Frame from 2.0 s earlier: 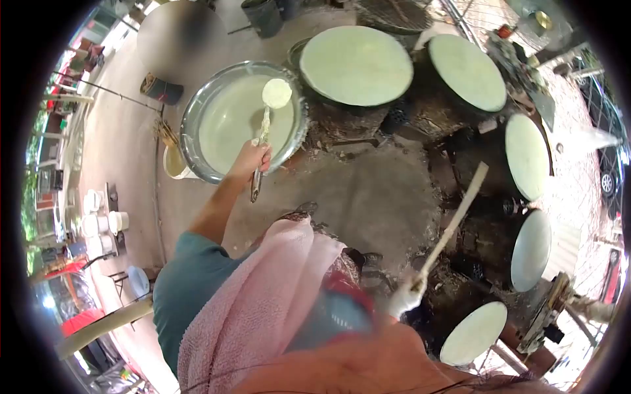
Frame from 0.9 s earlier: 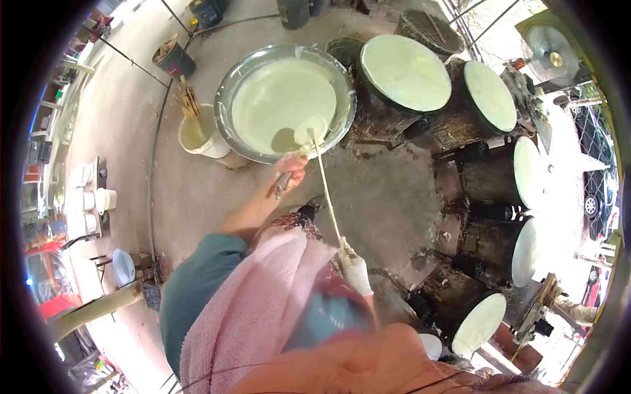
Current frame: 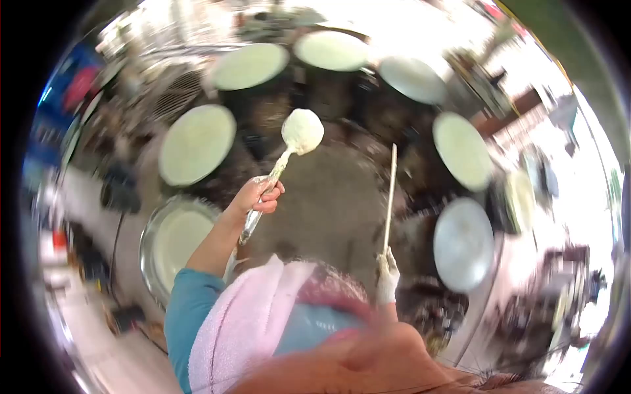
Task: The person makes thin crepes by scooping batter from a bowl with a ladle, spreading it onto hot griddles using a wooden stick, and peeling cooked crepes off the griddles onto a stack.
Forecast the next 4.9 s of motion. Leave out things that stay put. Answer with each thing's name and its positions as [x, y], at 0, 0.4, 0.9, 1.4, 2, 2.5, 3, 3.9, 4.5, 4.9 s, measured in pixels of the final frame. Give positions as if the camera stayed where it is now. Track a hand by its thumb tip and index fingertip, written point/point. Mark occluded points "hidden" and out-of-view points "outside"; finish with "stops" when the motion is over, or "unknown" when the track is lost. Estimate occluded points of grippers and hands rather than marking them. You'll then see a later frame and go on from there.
metal ladle: [283, 163] [470, 239] [486, 259] [489, 203] [467, 191] [466, 198] [456, 196] [455, 212] [457, 186] [420, 161]
flat wooden stick: [390, 205] [455, 301] [475, 289] [476, 272] [481, 252] [488, 265] [479, 248] [473, 251] [457, 223] [452, 259]
left hand: [273, 177]/[280, 192] [464, 239]/[459, 250] [482, 265]/[480, 263] [476, 209]/[474, 208] [455, 203]/[451, 202] [457, 212]/[454, 213] [446, 211]/[443, 212] [441, 214]/[440, 210] [438, 198]/[437, 195] [407, 174]/[404, 175]
right hand: [381, 260]/[387, 251] [427, 319]/[431, 317] [454, 303]/[458, 305] [458, 283]/[458, 282] [468, 280]/[469, 277] [477, 284]/[477, 280] [477, 279]/[475, 275] [475, 282]/[471, 278] [445, 230]/[440, 229] [440, 256]/[432, 255]

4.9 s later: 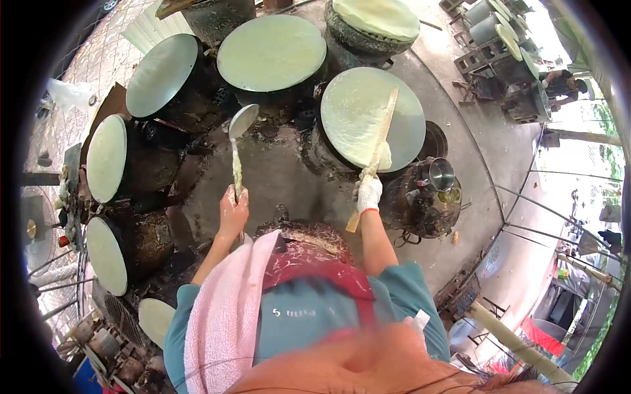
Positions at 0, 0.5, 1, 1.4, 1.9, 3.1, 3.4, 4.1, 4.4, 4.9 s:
metal ladle: [237, 161] [283, 171] [304, 171] [301, 178] [356, 136] [363, 106] [257, 56] [145, 59] [121, 71] [100, 110]
flat wooden stick: [377, 156] [391, 167] [398, 163] [417, 106] [424, 164] [400, 152] [385, 137] [171, 56] [156, 63] [173, 51]
left hand: [245, 191]/[244, 193] [295, 197]/[295, 200] [316, 200]/[316, 202] [313, 207]/[313, 209] [360, 157]/[356, 163] [346, 111]/[356, 116] [244, 67]/[256, 67] [149, 60]/[148, 67] [125, 79]/[122, 80] [104, 119]/[106, 121]
right hand: [364, 169]/[358, 176] [392, 184]/[389, 187] [409, 189]/[411, 181] [424, 125]/[429, 118] [424, 190]/[422, 183] [388, 185]/[388, 179] [377, 179]/[380, 171] [183, 77]/[191, 68] [163, 79]/[168, 77] [175, 60]/[178, 58]

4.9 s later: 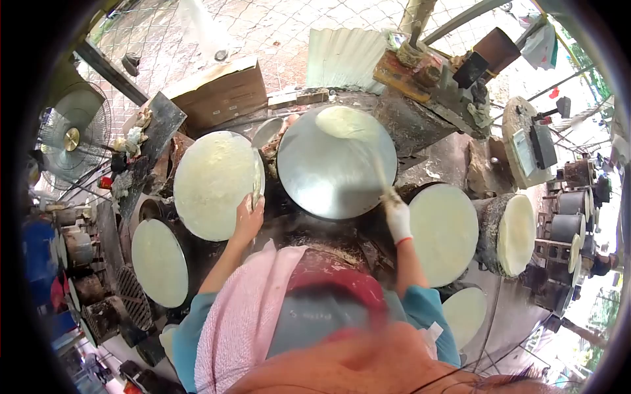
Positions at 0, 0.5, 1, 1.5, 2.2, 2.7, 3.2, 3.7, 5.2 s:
metal ladle: [257, 172] [249, 190] [248, 205] [262, 168] [301, 228] [227, 222] [241, 234] [268, 249] [288, 227]
flat wooden stick: [381, 175] [371, 162] [341, 164] [346, 170] [368, 199] [327, 199] [362, 196] [375, 196] [388, 201]
left hand: [262, 198]/[261, 199] [262, 211]/[262, 215] [262, 226]/[262, 230] [265, 194]/[259, 198] [289, 253]/[284, 247] [229, 250]/[229, 248] [249, 260]/[250, 261] [282, 272]/[283, 274] [302, 253]/[302, 257]
right hand: [379, 197]/[379, 189] [384, 183]/[381, 181] [380, 185]/[374, 182] [390, 178]/[385, 175] [375, 230]/[370, 230] [318, 218]/[319, 221] [357, 219]/[357, 225] [376, 217]/[377, 217] [396, 226]/[392, 223]

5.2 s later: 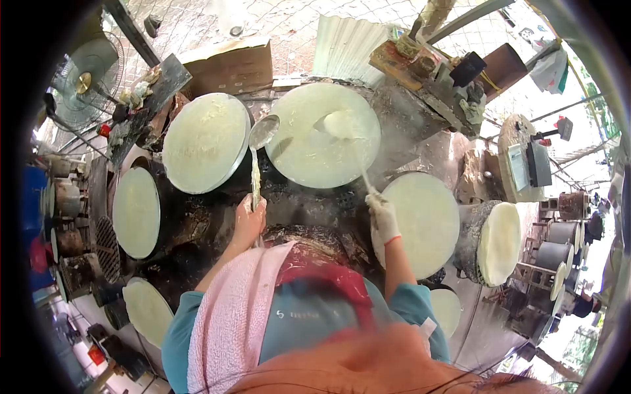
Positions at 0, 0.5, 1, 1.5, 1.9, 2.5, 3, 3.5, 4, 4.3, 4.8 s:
metal ladle: [255, 172] [277, 137] [287, 161] [247, 176] [160, 203] [137, 301] [159, 342] outside outside outside outside
flat wooden stick: [363, 172] [348, 169] [310, 171] [342, 152] [277, 176] [140, 182] [113, 160] [95, 318] [157, 364] [159, 366] [102, 352]
thin round crepe: [205, 143] [205, 143] [205, 143] [205, 143] [205, 143] [209, 139] [197, 134] [122, 245] [126, 248] stops
thin round crepe: [148, 311] [148, 311] [148, 311] [148, 311] [148, 311] [148, 311] [148, 311] [148, 311] [149, 315] [148, 321] [112, 318]
left hand: [264, 201]/[263, 205] [281, 151]/[279, 158] [296, 167]/[296, 169] [241, 185]/[242, 190] [160, 221]/[167, 222] [145, 313]/[147, 307] [166, 351]/[162, 343] outside/[192, 393] outside outside outside
right hand: [368, 198]/[365, 196] [367, 201]/[367, 193] [316, 218]/[317, 213] [339, 200]/[339, 198] [304, 213]/[305, 205] [167, 195]/[163, 170] [140, 142]/[136, 137] [100, 298]/[95, 294] [164, 353]/[158, 348] [164, 358]/[155, 349] [99, 336]/[97, 333]

